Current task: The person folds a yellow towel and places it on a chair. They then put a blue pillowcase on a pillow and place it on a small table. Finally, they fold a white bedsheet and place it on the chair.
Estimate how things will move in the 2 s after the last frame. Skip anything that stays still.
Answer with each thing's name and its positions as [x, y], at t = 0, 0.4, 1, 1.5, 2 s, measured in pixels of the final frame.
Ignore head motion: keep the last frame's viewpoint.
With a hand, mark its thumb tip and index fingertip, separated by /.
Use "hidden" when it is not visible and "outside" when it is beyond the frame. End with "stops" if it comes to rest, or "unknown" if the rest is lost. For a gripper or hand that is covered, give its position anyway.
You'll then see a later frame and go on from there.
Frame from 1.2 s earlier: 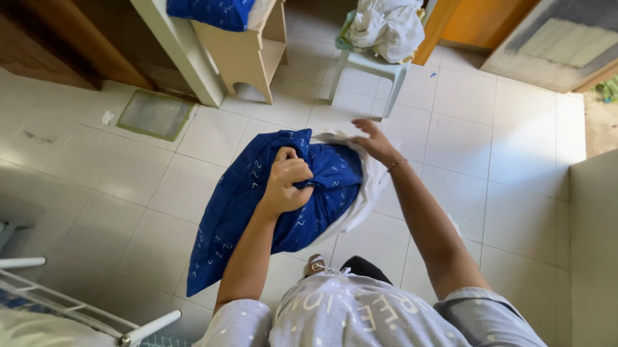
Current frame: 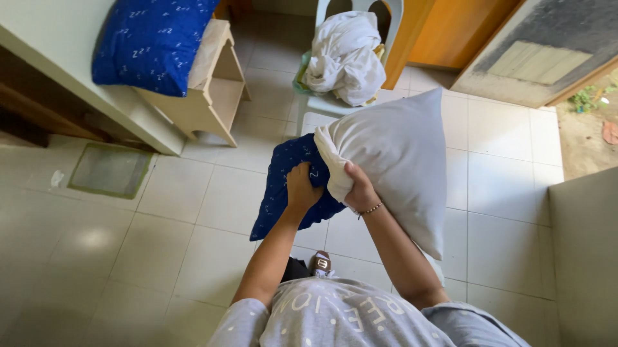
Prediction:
blue patterned pillow: [295, 188] [282, 170] [293, 160] [281, 130] [292, 150]
white pillowcase: [394, 159] [375, 167] [378, 203] [382, 102] [391, 104]
left hand: [321, 184]/[311, 163] [328, 161]/[327, 150] [335, 175]/[341, 160] [332, 142]/[304, 96] [346, 138]/[343, 133]
right hand: [350, 163]/[328, 159] [393, 168]/[392, 169] [336, 129]/[344, 130] [351, 131]/[344, 128] [344, 121]/[351, 97]

